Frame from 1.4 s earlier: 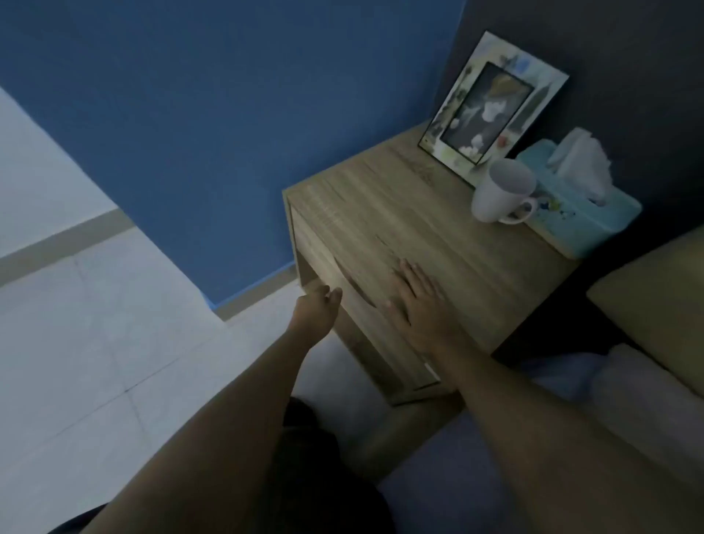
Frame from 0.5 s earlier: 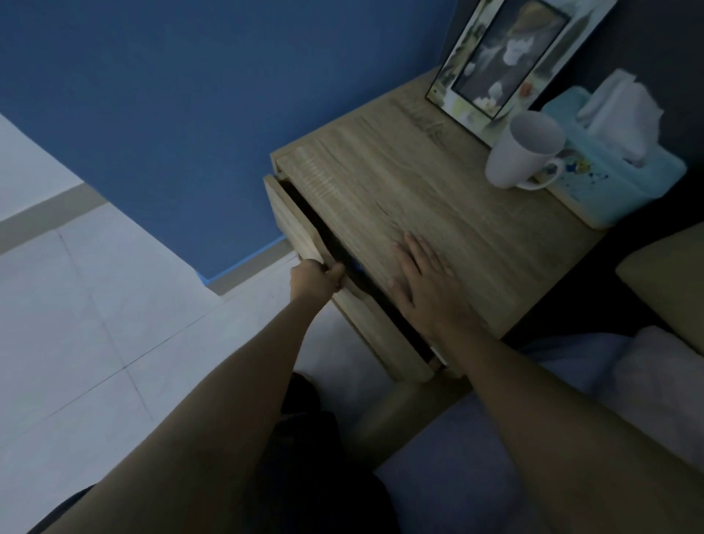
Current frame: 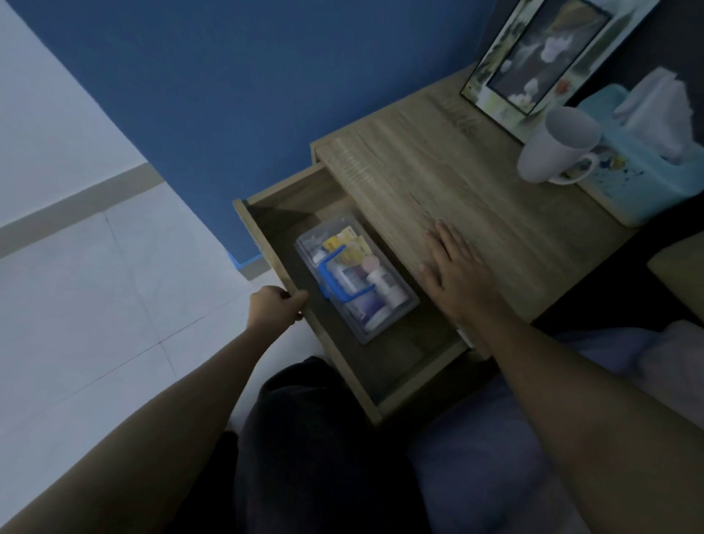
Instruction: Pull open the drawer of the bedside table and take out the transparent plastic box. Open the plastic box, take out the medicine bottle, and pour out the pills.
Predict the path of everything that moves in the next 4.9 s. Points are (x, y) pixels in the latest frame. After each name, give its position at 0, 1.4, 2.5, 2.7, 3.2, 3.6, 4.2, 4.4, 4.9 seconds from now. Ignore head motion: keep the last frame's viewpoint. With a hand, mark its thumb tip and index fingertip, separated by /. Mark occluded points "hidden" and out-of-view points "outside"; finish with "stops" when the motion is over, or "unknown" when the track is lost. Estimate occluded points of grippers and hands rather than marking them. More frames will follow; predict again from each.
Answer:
transparent plastic box with blue handle: (355, 277) (342, 282) (415, 134) (423, 140) (420, 141) (422, 138) stops
left hand: (303, 291)/(300, 309) (315, 244)/(300, 236) (348, 135)/(340, 120) (365, 143)/(360, 131) (357, 144)/(353, 158) (419, 167)/(419, 187) (405, 180)/(412, 180) (407, 191)/(404, 195) (366, 174)/(342, 150)
right hand: (425, 262)/(431, 229) (358, 309)/(407, 297) (475, 135)/(515, 104) (474, 143)/(505, 116) (476, 141)/(497, 113) (460, 153)/(461, 124) (460, 154)/(459, 127) (460, 153)/(459, 126) (448, 183)/(458, 119)

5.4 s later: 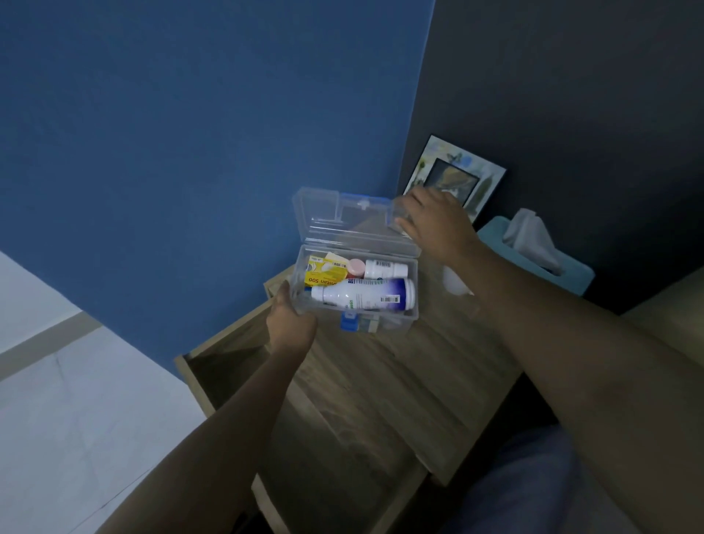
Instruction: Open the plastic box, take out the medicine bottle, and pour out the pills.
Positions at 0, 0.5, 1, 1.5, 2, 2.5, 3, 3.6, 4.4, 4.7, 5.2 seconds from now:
transparent plastic box with blue handle: (356, 281) (355, 279) (355, 280) (354, 280) (358, 283) (386, 294) stops
round pink pill container lid: (355, 268) (355, 268) (354, 266) (351, 263) (363, 265) (416, 339) (423, 336) (435, 324) (428, 326) (428, 326) (431, 320)
small clear container with white pills: hidden hidden (355, 270) (352, 267) (364, 269) (411, 332) (418, 329) (430, 323) stops
left hand: (305, 317)/(285, 282) (295, 314)/(288, 282) (294, 314)/(286, 281) (294, 311)/(286, 282) (297, 293)/(299, 269) (388, 320)/(387, 305) (409, 316)/(400, 308) (422, 321)/(417, 306) (417, 315)/(405, 308) (420, 314)/(402, 312) (426, 308)/(416, 297)
right hand: (401, 218)/(404, 198) (383, 222)/(381, 193) (361, 271)/(349, 256) (355, 268)/(347, 257) (359, 282)/(355, 257) (397, 339)/(440, 269) (393, 347)/(419, 267) (411, 335)/(413, 294) (407, 331)/(409, 288) (408, 333)/(412, 287) (413, 329)/(415, 286)

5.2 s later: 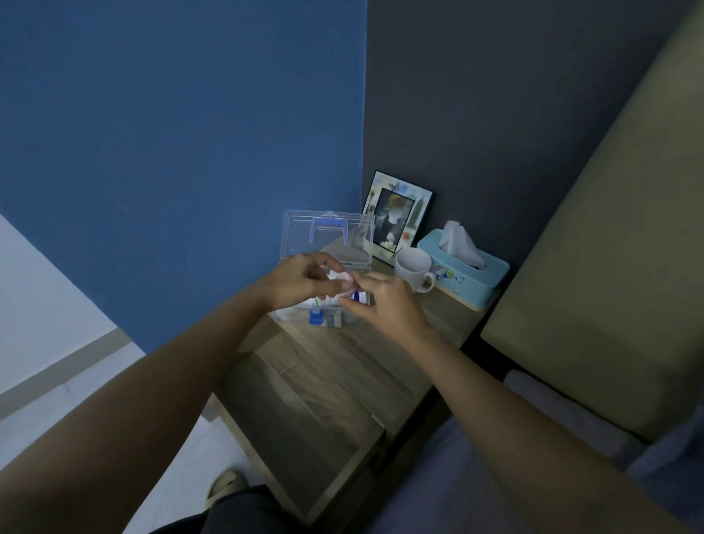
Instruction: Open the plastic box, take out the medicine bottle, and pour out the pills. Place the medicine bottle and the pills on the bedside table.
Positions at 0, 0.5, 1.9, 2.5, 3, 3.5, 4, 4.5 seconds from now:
round pink pill container lid: (344, 285) (341, 289) (360, 358) stops
small clear container with white pills: (348, 291) (347, 293) (382, 359) stops
white mug: (412, 269) (412, 269) (412, 269) (412, 269) (412, 269) (409, 268) (406, 281) (397, 312)
left hand: (347, 282)/(344, 278) (347, 276)/(339, 279) (364, 363)/(358, 344) (359, 365)/(355, 335) (352, 357)/(344, 341) (349, 357)/(346, 345) (350, 356)/(339, 359) (347, 363)/(345, 343)
right hand: (342, 299)/(344, 271) (341, 301)/(344, 281) (380, 371)/(388, 353) (383, 372)/(394, 345) (436, 288)/(434, 296) (439, 268)/(423, 276) (433, 284)/(425, 282) (426, 321)/(418, 317)

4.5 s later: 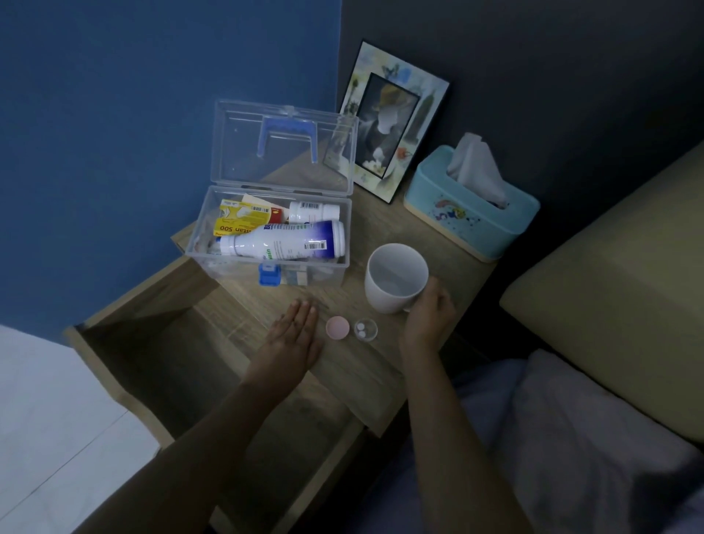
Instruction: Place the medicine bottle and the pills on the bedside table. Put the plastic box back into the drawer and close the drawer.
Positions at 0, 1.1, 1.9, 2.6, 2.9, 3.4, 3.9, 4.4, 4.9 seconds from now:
transparent plastic box with blue handle: (274, 231) (268, 225) (256, 224) (257, 225) (251, 228) stops
left hand: (317, 343)/(313, 307) (206, 224)/(175, 218) (156, 197)/(198, 218) (200, 213)/(217, 225) (184, 260)/(202, 274) (263, 296)/(272, 283) (256, 284)/(267, 282) (253, 260)/(265, 276) (261, 283)/(266, 288)
right hand: (428, 282)/(418, 278) (347, 135)/(360, 158) (322, 141)/(338, 152) (293, 252)/(298, 207) (289, 260)/(294, 210) (290, 260)/(293, 211) (278, 262)/(290, 211) (273, 257)/(291, 212) (271, 258)/(292, 211)

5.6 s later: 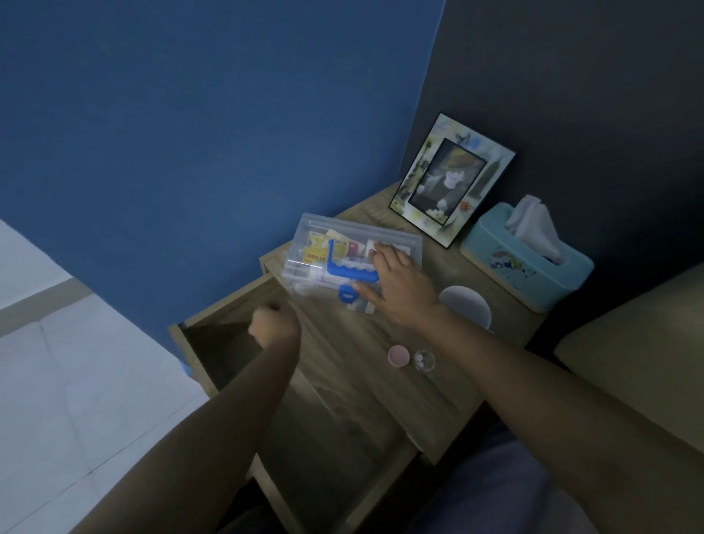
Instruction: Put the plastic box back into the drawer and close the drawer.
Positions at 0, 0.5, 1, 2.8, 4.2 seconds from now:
wooden drawer: (301, 405) (301, 405) (301, 405) (301, 405) (310, 358)
transparent plastic box with blue handle: (352, 262) (355, 263) (309, 271) (281, 373) (310, 336)
left hand: (273, 296)/(276, 301) (306, 238)/(291, 260) (246, 230)/(239, 258) unknown
right hand: (356, 277)/(371, 248) (373, 247)/(413, 229) (330, 260)/(384, 250) (285, 398)/(345, 384) (309, 349)/(347, 313)

